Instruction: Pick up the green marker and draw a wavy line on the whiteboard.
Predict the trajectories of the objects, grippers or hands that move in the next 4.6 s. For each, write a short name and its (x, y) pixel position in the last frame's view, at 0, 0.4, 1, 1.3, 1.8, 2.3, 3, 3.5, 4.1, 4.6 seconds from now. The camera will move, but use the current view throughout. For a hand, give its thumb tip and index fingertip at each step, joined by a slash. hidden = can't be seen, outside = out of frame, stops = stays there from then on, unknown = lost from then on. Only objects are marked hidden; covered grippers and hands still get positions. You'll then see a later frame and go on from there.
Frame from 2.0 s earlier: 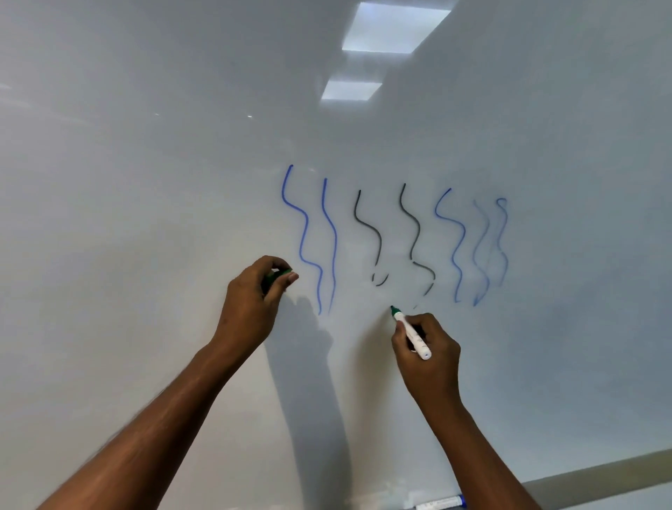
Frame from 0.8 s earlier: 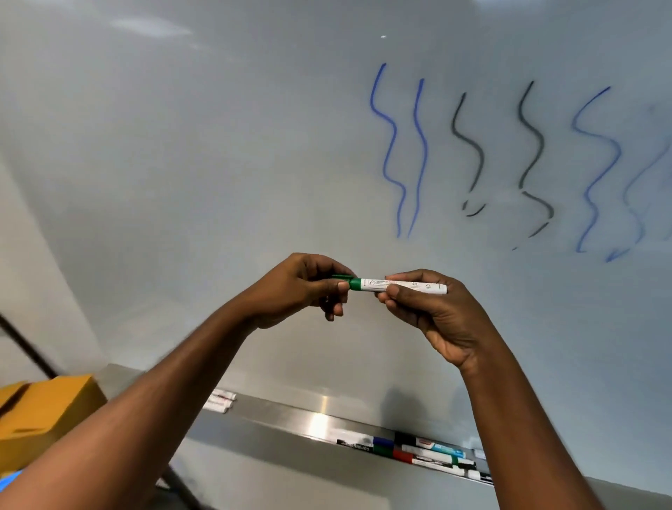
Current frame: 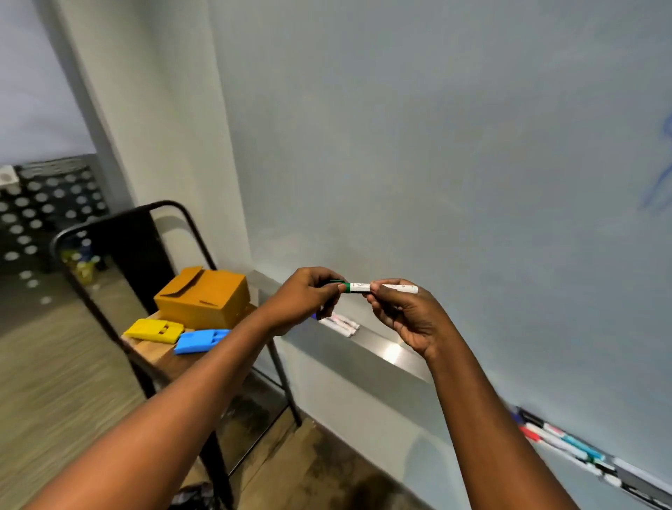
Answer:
green-capped white marker: (376, 288) (205, 394) outside hidden hidden hidden hidden hidden hidden hidden
green-capped marker with black label: (476, 408) (476, 408) (476, 408) (476, 408) (476, 408) (476, 408) (476, 408) (467, 403) (577, 330) outside
left hand: (333, 290)/(341, 294) (179, 403)/(176, 413) outside outside (167, 481)/(163, 491) (294, 424)/(291, 437) (429, 399)/(419, 407) (444, 386)/(438, 391) (536, 333)/(547, 339) (621, 263)/(623, 269)
right hand: (364, 295)/(368, 290) (218, 392)/(223, 400) (156, 500)/(175, 492) (180, 499)/(189, 492) (223, 480)/(230, 479) (339, 435)/(342, 433) (489, 420)/(480, 409) (490, 431)/(486, 423) (544, 320)/(562, 328) (657, 265)/(653, 271)

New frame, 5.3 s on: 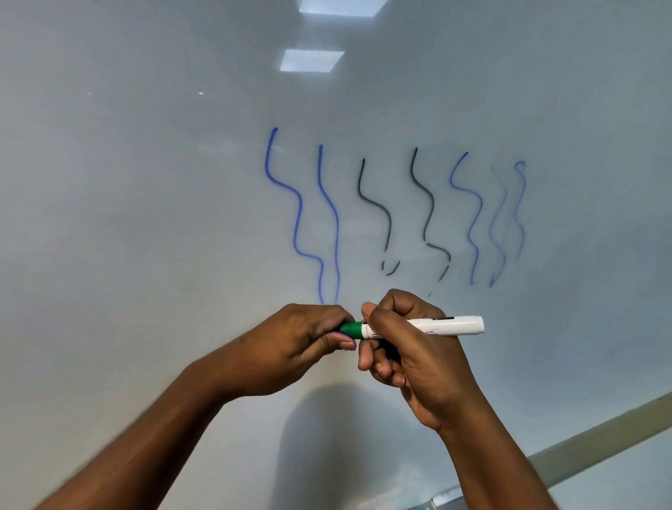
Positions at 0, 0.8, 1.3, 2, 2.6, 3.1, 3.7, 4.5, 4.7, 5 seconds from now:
green-capped marker with black label: (410, 328) (415, 256) (398, 260) (452, 210) (433, 343) (430, 360) (390, 383) outside outside hidden
left hand: (354, 332)/(349, 340) (309, 204)/(299, 212) (265, 232)/(258, 237) (274, 242)/(264, 253) (297, 271)/(286, 268) (366, 382)/(361, 365) (350, 413)/(341, 409) outside unknown
right hand: (369, 305)/(390, 337) (385, 244)/(389, 237) (374, 253)/(380, 251) (421, 204)/(426, 208) (411, 337)/(417, 344) (395, 361)/(397, 370) (359, 395)/(360, 407) outside outside unknown

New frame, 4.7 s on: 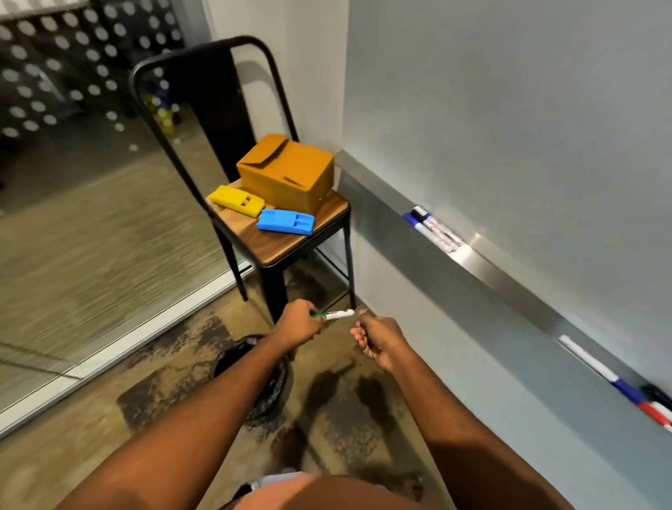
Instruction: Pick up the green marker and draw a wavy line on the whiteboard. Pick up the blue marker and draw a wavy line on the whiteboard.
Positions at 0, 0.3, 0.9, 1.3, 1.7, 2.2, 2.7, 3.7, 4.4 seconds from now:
green-capped marker with black label: (333, 314) (243, 345) hidden hidden hidden hidden hidden hidden hidden
blue-capped white marker: (601, 369) (601, 369) (601, 369) (601, 369) (601, 369) (601, 369) (584, 354) outside hidden
left hand: (317, 321)/(314, 330) (243, 344)/(238, 349) (234, 337)/(226, 347) (307, 321)/(296, 331) (429, 312)/(413, 326) (559, 331)/(535, 340) (594, 317)/(582, 326) outside unknown
right hand: (355, 314)/(351, 326) (287, 328)/(284, 341) (303, 327)/(300, 341) (349, 329)/(350, 336) (471, 334)/(474, 337) (617, 384)/(606, 363) (619, 373)/(605, 357) unknown

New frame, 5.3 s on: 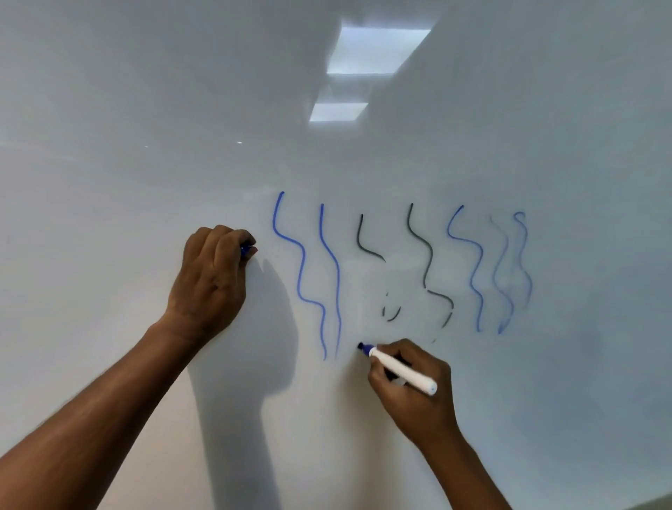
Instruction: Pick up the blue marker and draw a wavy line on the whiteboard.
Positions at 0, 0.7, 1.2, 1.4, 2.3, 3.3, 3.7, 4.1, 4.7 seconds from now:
blue-capped white marker: (398, 368) (406, 372) (395, 386) (390, 386) (378, 397) outside hidden hidden hidden
left hand: (241, 244)/(242, 238) (242, 247)/(242, 239) (280, 348)/(282, 311) (304, 382)/(306, 352) (319, 412)/(327, 384) outside unknown
right hand: (375, 362)/(376, 365) (397, 357)/(397, 359) (371, 377)/(364, 376) (368, 376)/(355, 378) (365, 380)/(361, 393) outside unknown

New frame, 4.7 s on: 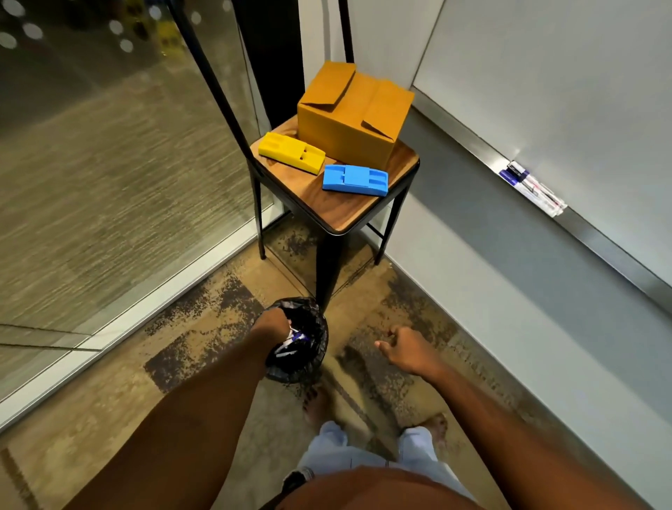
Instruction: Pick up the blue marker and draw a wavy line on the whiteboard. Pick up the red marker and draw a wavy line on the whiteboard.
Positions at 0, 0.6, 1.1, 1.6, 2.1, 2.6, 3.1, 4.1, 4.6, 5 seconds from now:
left hand: (285, 323)/(278, 325) (308, 314)/(306, 320) (414, 315)/(402, 328) (586, 331)/(566, 339) outside outside outside unknown
right hand: (375, 342)/(384, 346) (390, 336)/(396, 338) (478, 342)/(480, 338) (656, 355)/(643, 351) outside outside outside unknown

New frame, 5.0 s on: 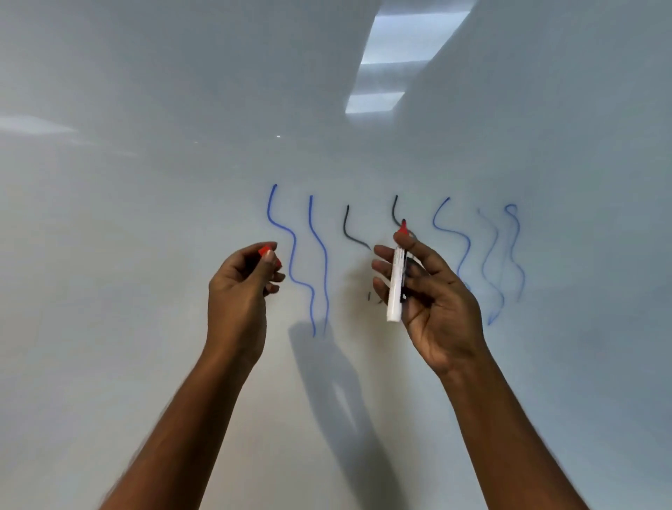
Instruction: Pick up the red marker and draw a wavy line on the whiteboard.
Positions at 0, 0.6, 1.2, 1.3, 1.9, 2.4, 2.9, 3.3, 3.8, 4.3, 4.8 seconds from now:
red-capped marker with black label: (398, 273) (403, 236) (422, 297) (425, 252) (417, 377) (394, 371) (354, 376) (315, 399) (238, 443) outside outside
left hand: (269, 254)/(275, 245) (275, 263)/(276, 253) (296, 275)/(296, 268) (295, 276)/(295, 270) (312, 291)/(309, 274) (303, 342)/(312, 335) (302, 362)/(314, 368) (264, 392)/(262, 429) (156, 434)/(152, 474) outside outside
right hand: (403, 273)/(396, 242) (385, 232)/(397, 242) (410, 284)/(414, 285) (411, 249)/(411, 244) (409, 374)/(410, 378) (380, 379)/(376, 375) (349, 396)/(348, 379) (305, 414)/(302, 405) (188, 467)/(188, 459) outside outside

